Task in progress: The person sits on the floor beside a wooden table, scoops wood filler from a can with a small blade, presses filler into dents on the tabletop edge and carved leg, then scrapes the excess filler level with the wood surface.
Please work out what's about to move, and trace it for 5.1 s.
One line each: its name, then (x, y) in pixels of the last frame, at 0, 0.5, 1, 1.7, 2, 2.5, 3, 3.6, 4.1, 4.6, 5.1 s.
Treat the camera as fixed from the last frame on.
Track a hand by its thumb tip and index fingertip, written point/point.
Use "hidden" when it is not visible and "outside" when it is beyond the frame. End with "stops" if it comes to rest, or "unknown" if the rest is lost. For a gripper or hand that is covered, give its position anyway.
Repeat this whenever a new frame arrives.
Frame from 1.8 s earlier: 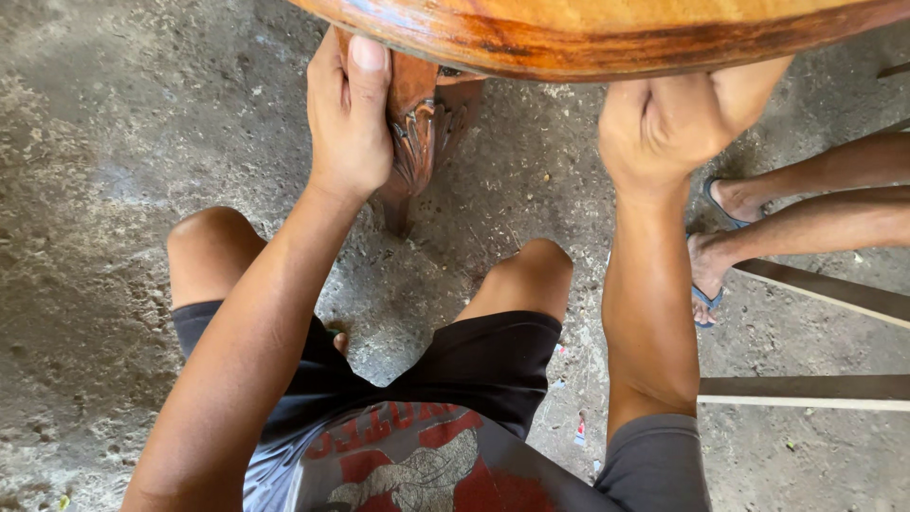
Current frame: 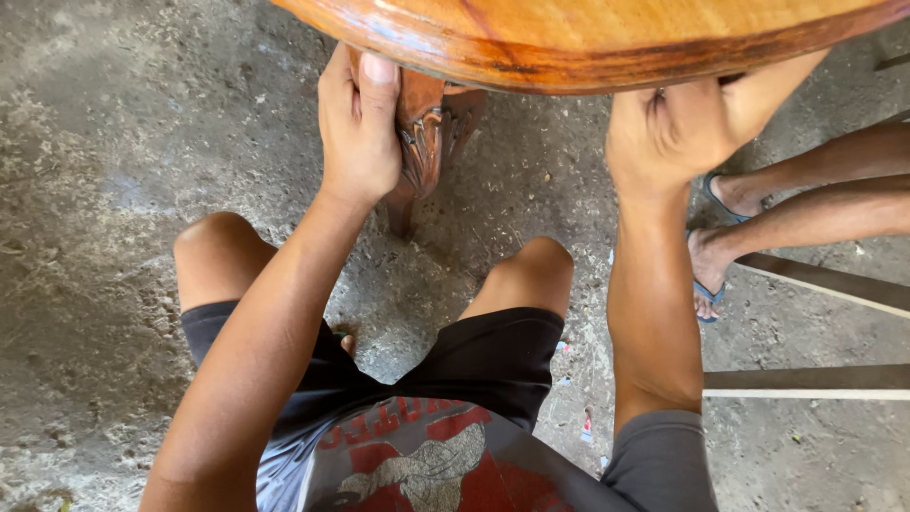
small blade with black handle: hidden (537, 122) (575, 172) (607, 197) (671, 128) (680, 102) (696, 49) outside (663, 186) (687, 75) (686, 72)
right hand: (645, 49)/(668, 12) (509, 130)/(521, 100) (562, 213)/(580, 181) (585, 212)/(590, 175) (638, 131)/(646, 95) (595, 80)/(591, 57) (780, 138)/(788, 62) (741, 66)/outside (663, 176)/(692, 154) (632, 74)/(624, 61) (618, 65)/(609, 56)

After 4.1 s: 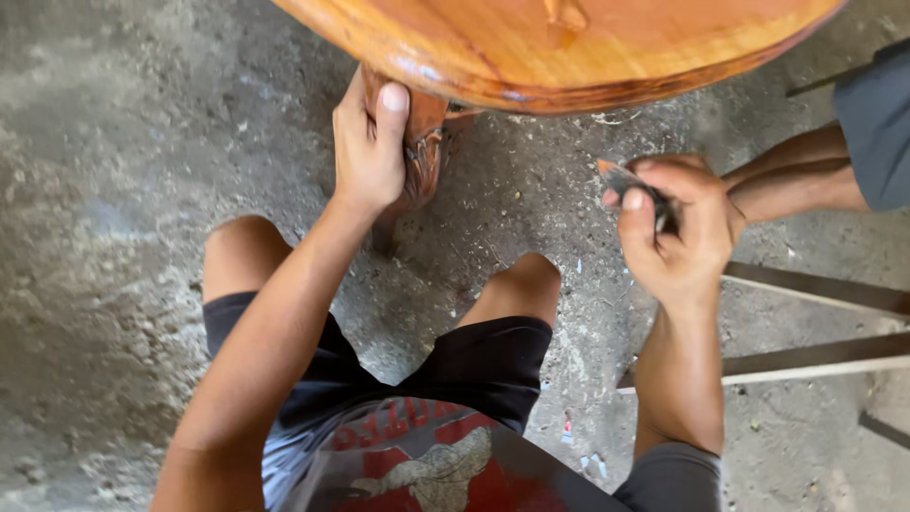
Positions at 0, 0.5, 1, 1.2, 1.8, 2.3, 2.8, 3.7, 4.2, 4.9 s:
small blade with black handle: (633, 191) (644, 103) (642, 100) (641, 99) (641, 102) (641, 105) hidden hidden (627, 114) hidden
right hand: (632, 182)/(653, 163) (600, 102)/(594, 92) (587, 95)/(581, 88) (590, 91)/(585, 78) (584, 96)/(573, 86) (597, 100)/(583, 84) (606, 100)/(587, 78) (574, 113)/(556, 102) (578, 115)/(551, 103) (603, 92)/(595, 83)

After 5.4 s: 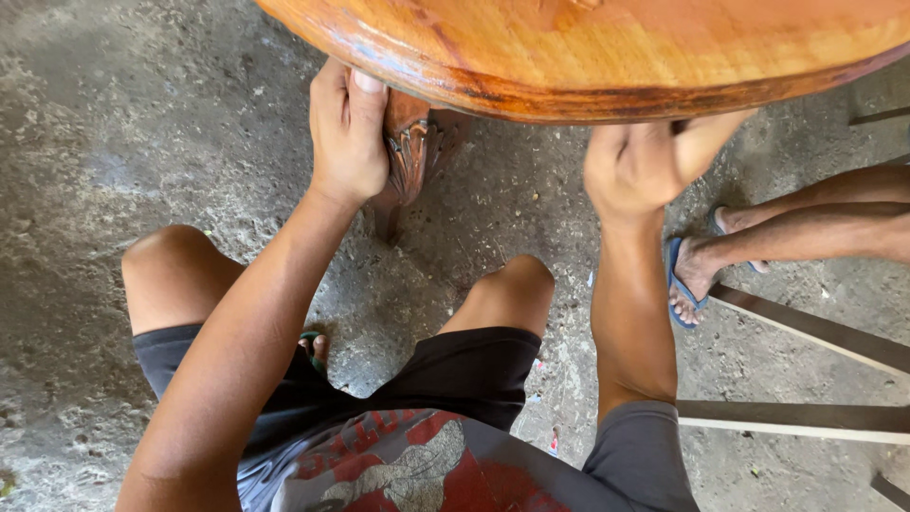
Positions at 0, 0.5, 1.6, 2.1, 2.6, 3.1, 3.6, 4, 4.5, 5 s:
small blade with black handle: hidden hidden (817, 159) (684, 2) (763, 194) hidden hidden hidden hidden hidden
left hand: (371, 70)/(390, 51) (368, 70)/(385, 61) (377, 53)/(401, 22) (392, 52)/(413, 19) (385, 58)/(406, 21) (368, 62)/(390, 22) (363, 63)/(387, 46) (363, 75)/(384, 57) (365, 70)/(388, 53) (361, 76)/(383, 70)
right hand: (639, 97)/(639, 72) (610, 89)/(605, 82) (838, 192)/(861, 145) (771, 73)/outside (802, 219)/(820, 178) (658, 139)/(659, 128) (656, 95)/(671, 78) (658, 84)/(669, 117) (658, 88)/(665, 111) (671, 86)/(671, 141)

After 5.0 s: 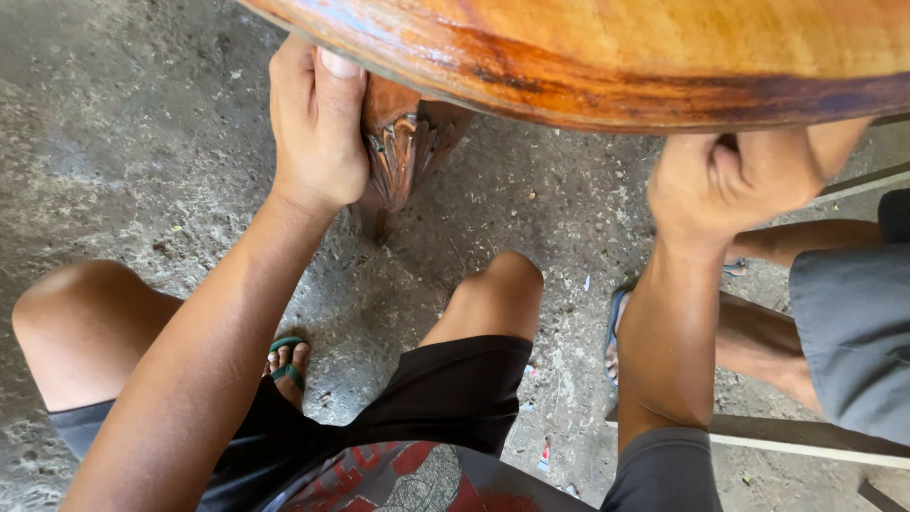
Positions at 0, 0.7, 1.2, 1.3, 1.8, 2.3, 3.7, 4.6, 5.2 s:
small blade with black handle: hidden (585, 189) (727, 123) (729, 123) hidden hidden (694, 122) outside (739, 252)
left hand: (342, 51)/(371, 47) (315, 85)/(323, 62) (330, 43)/(363, 40) (333, 40)/(367, 42) (338, 39)/(370, 28) (341, 40)/(372, 33) (355, 29)/(379, 15) (393, 18)/outside (390, 23)/outside
right hand: (712, 75)/(705, 141) (595, 198)/(610, 179) (674, 111)/(674, 90) (674, 108)/(671, 84) (723, 86)/(737, 55) (743, 77)/(755, 61) (645, 96)/(649, 80) outside (737, 287)/(780, 184)

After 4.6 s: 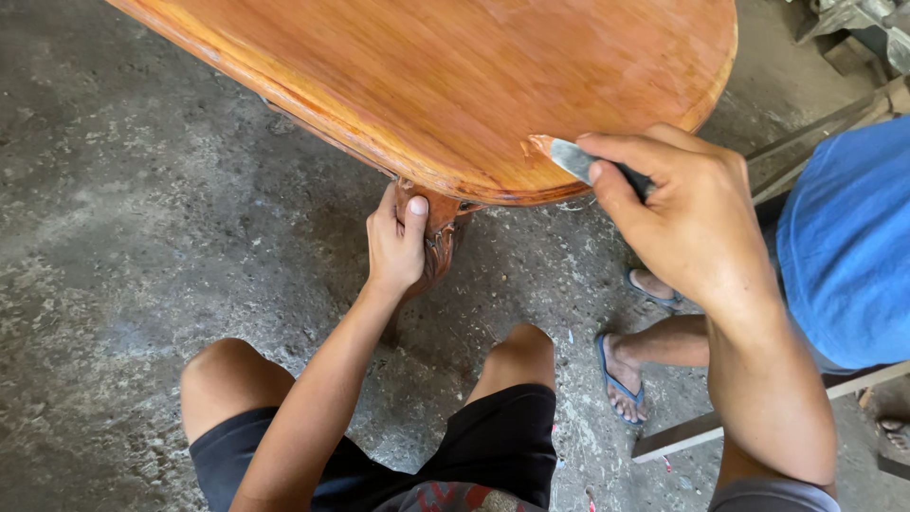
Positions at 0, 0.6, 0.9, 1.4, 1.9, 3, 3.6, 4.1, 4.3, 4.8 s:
small blade with black handle: (590, 165) (601, 252) (577, 271) (526, 305) (539, 326) (646, 236) (573, 225) (595, 244) (614, 246) (617, 206)
left hand: (421, 196)/(419, 181) (420, 198)/(416, 180) (397, 220)/(405, 183) (346, 256)/(380, 233) (367, 262)/(388, 270) (342, 228)/(370, 237) (361, 218)/(370, 202) (366, 221)/(365, 205) (357, 217)/(370, 210) (364, 225)/(368, 216)
right hand: (596, 169)/(590, 139) (607, 265)/(601, 225) (576, 280)/(585, 267) (523, 318)/(529, 309) (532, 333)/(544, 325) (652, 245)/(658, 234) (573, 231)/(576, 216) (589, 246)/(600, 229) (613, 246)/(620, 230) (601, 218)/(608, 207)

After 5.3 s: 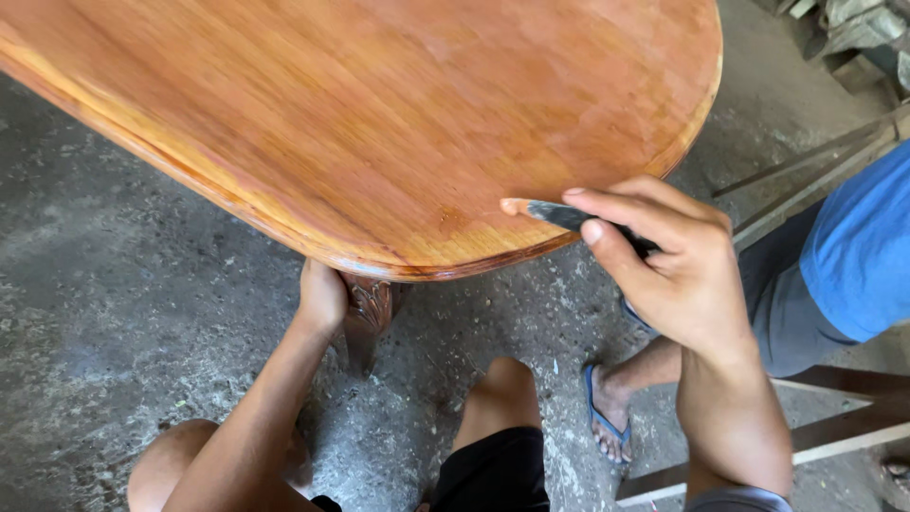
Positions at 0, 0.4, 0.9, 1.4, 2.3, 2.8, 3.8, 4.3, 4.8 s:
small blade with black handle: (572, 218) (588, 205) (554, 214) (606, 278) (573, 263) (589, 265) (620, 269) (604, 265) (620, 261)
left hand: (324, 237)/(349, 234) (322, 227)/(351, 219) (320, 224)/(352, 215) (326, 226)/(360, 219) (322, 241)/(346, 234) (332, 255)/(336, 242) (325, 248)/(337, 239) (325, 246)/(338, 237) (327, 241)/(347, 234)
right hand: (594, 229)/(587, 196) (609, 241)/(578, 212) (601, 232)/(576, 208) (640, 272)/(628, 260) (566, 252)/(571, 236) (557, 256)/(564, 234) (599, 251)/(597, 233) (585, 247)/(579, 235) (599, 246)/(598, 230)

